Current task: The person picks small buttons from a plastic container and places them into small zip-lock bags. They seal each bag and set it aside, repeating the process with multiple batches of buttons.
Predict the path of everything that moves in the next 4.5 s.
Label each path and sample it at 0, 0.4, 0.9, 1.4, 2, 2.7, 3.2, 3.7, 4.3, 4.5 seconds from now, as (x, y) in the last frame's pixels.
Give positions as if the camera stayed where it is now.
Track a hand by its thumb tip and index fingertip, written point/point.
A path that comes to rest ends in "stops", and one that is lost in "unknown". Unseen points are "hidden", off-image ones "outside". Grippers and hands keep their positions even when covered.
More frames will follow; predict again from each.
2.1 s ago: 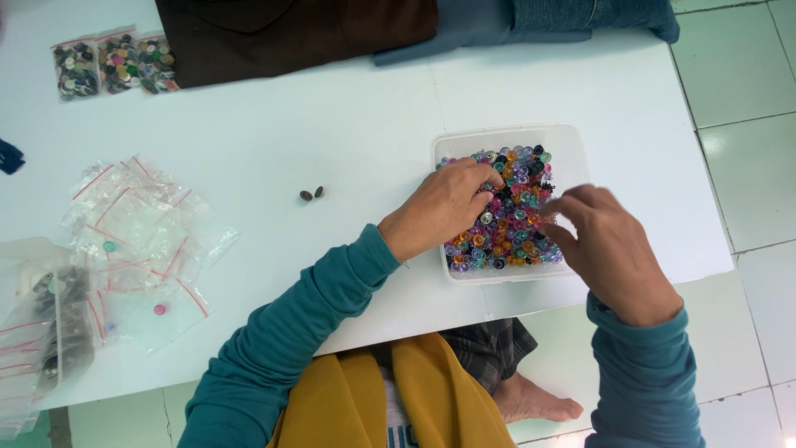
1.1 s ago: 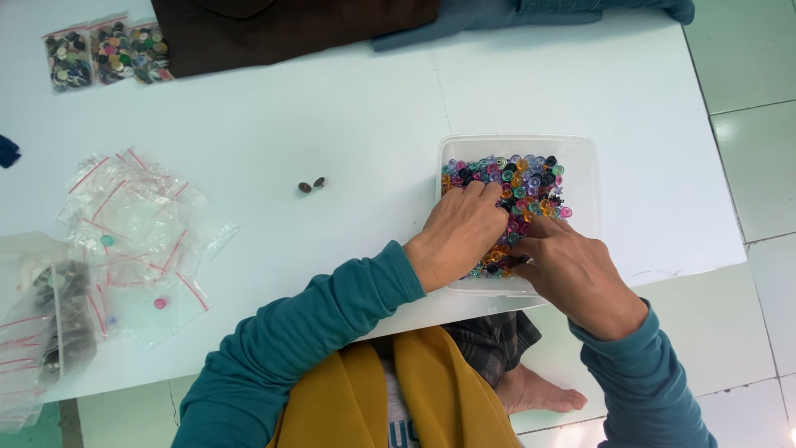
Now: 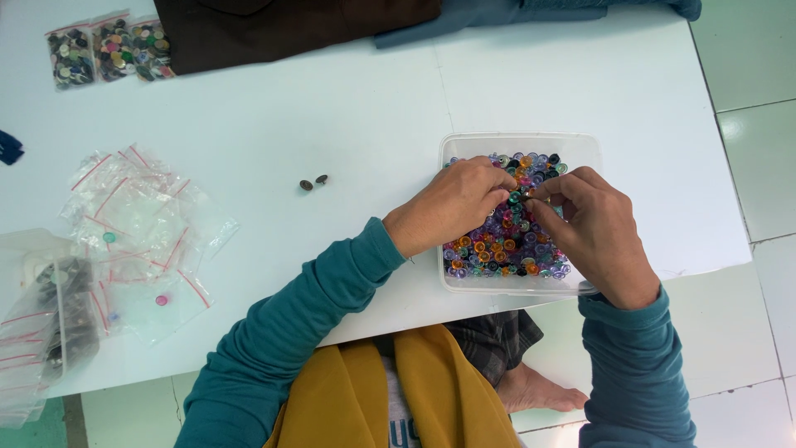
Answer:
dark brown metal button: hidden (511, 189) (469, 188) (336, 239) (309, 209) stops
dark brown metal button: hidden hidden hidden (380, 242) (323, 204) stops
left hand: (508, 192)/(513, 187) (507, 191)/(512, 185) (461, 191)/(466, 185) (324, 243)/(328, 236) (300, 213)/(295, 211) (299, 217)/(292, 208) (451, 269)/(446, 264) (471, 266)/(441, 265) (448, 227)/(436, 231) (449, 229)/(443, 234)
right hand: (534, 205)/(536, 198) (512, 196)/(518, 190) (485, 220)/(493, 211) (379, 248)/(367, 242) (325, 203)/(318, 198) (327, 220)/(316, 203) (479, 265)/(471, 246) (503, 224)/(501, 215) (496, 221)/(495, 214) (530, 218)/(532, 213)

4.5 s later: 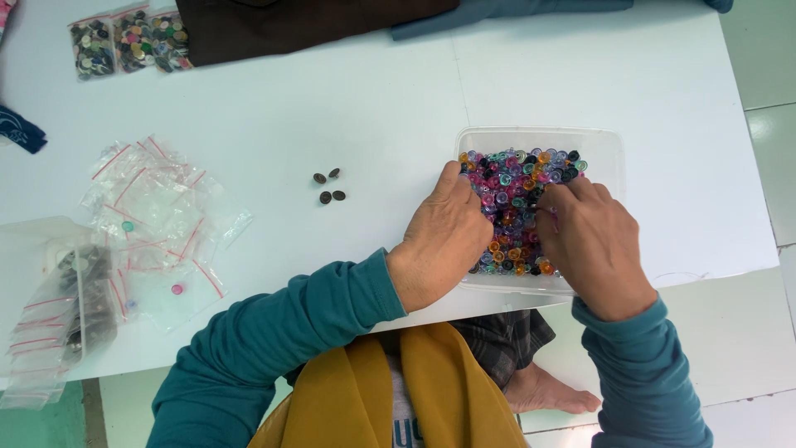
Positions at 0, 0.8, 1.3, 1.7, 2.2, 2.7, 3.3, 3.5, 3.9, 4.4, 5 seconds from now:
dark brown metal button: hidden hidden hidden hidden (389, 220) (334, 222) (335, 220) (334, 218) (321, 212) stops
dark brown metal button: hidden hidden hidden hidden (472, 232) (344, 220) (347, 217) (345, 215) (344, 204) stops
left hand: (463, 224)/(456, 229) (493, 206)/(503, 208) (494, 200)/(498, 213) (503, 234)/(531, 225) (370, 232)/(386, 210) (312, 232)/(310, 210) (309, 226)/(308, 207) (309, 226)/(306, 209) (299, 226)/(299, 210) (415, 246)/(423, 242) (489, 233)/(482, 246)
right hand: (547, 215)/(549, 210) (555, 233)/(557, 224) (555, 232)/(557, 222) (555, 233)/(557, 221) (471, 241)/(472, 236) (343, 226)/(341, 220) (347, 221)/(346, 215) (345, 221)/(345, 212) (348, 230)/(339, 215) (460, 258)/(445, 245) (540, 260)/(512, 252)

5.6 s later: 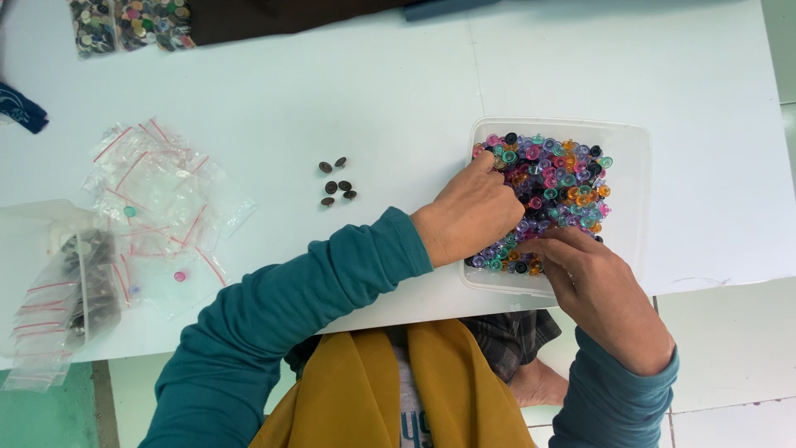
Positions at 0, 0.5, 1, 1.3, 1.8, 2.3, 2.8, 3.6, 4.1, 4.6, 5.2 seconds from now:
dark brown metal button: hidden hidden (534, 186) (533, 187) (535, 183) (536, 186) (539, 189) (320, 220) (341, 226) (339, 224) (331, 226)
dark brown metal button: hidden hidden hidden hidden hidden hidden hidden (362, 248) (352, 226) stops
left hand: (498, 207)/(487, 232) (505, 209)/(501, 224) (525, 186)/(514, 186) (522, 187)/(517, 187) (524, 185)/(516, 185) (521, 190)/(515, 189) (523, 195)/(517, 194) (289, 237)/(286, 226) (316, 236)/(310, 236) (317, 233)/(308, 231) (285, 225)/(292, 238)
right hand: (543, 259)/(520, 247) (540, 258)/(518, 248) (488, 236)/(486, 228) (541, 250)/(534, 243) (479, 239)/(481, 232) (466, 259)/(472, 248) (468, 267)/(470, 255) (360, 256)/(345, 242) (352, 232)/(346, 222) (351, 231)/(344, 219) (359, 228)/(356, 220)

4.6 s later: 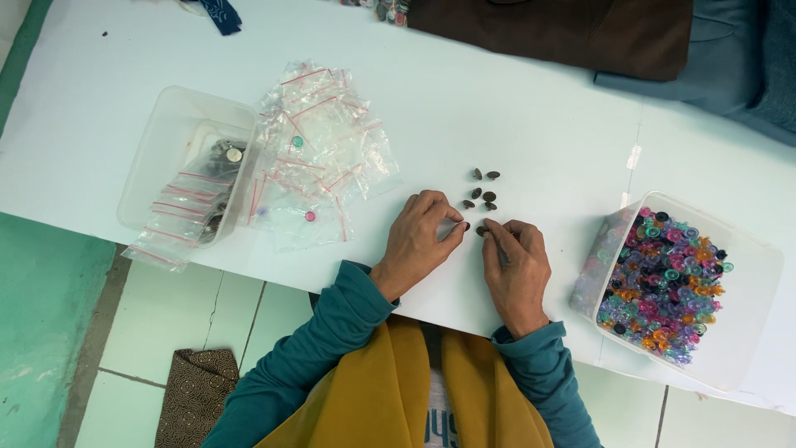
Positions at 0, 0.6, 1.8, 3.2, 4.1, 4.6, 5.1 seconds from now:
left hand: (461, 225)/(455, 221) (449, 207)/(441, 222) (626, 284)/(630, 297) (617, 286)/(620, 304) (700, 255)/(701, 255) stops
right hand: (492, 236)/(490, 223) (506, 236)/(506, 229) (676, 354)/(694, 334) (682, 292)/(701, 298) (657, 280)/(671, 288) (655, 294)/(643, 302) (694, 364)/(650, 351)

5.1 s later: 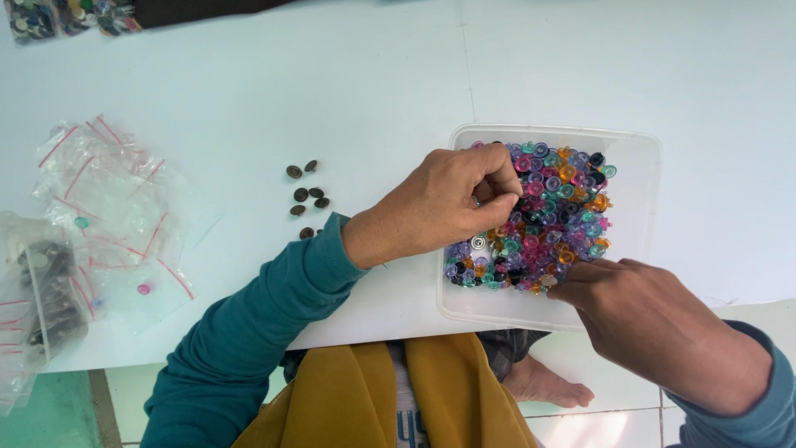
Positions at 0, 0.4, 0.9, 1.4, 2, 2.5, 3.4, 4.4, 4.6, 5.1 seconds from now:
dark brown metal button: (519, 195) (518, 196) (517, 194) (516, 195) (382, 284) (304, 271) hidden hidden hidden (303, 262)
dark brown metal button: hidden hidden hidden hidden (414, 298) (316, 267) hidden hidden hidden (311, 260)
small clear zip-lock bag: hidden hidden hidden hidden (139, 270) (139, 270) (139, 270) (108, 283) (57, 317) (160, 292)
left hand: (509, 201)/(506, 202) (510, 199)/(506, 202) (510, 198)/(506, 199) (508, 199)/(502, 201) (358, 297)/(363, 288) (284, 281)/(282, 272) (175, 290)/(175, 279) (110, 294)/(112, 285) (102, 303)/(102, 292) (136, 337)/(174, 271)
right hand: (594, 301)/(551, 297) (568, 274)/(488, 245) (625, 270)/(574, 223) (563, 271)/(562, 283) (423, 307)/(424, 291) (320, 271)/(324, 266) (242, 269)/(235, 256) (101, 277)/(105, 272) (66, 305)/(74, 299) (166, 292)/(176, 299)

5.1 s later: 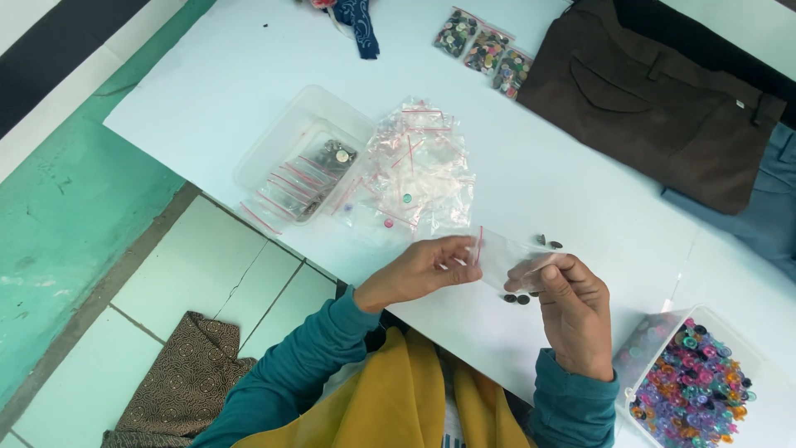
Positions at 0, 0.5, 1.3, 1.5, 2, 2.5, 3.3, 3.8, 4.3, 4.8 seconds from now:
dark brown metal button: (556, 244) (556, 244) (556, 244) (556, 244) (556, 244) (557, 245) (538, 255) stops
small clear zip-lock bag: (510, 259) (530, 205) (536, 243) (539, 249) (534, 252) (534, 243) (534, 243) (529, 239) (534, 242) (530, 237)
left hand: (476, 273)/(484, 246) (527, 207)/(522, 207) (542, 261)/(560, 213) (534, 284)/(562, 226) (528, 286)/(550, 242) (531, 273)/(548, 227) (529, 269)/(546, 225) (526, 267)/(543, 222) (529, 270)/(546, 225) (526, 262)/(542, 217)
right hand: (547, 268)/(530, 273) (581, 247)/(590, 229) (553, 243)/(549, 239) (553, 249)/(545, 248) (549, 254)/(543, 254) (563, 247)/(565, 236) (559, 240)/(557, 232) (550, 248)/(545, 236) (563, 248)/(560, 236) (546, 270)/(556, 248)

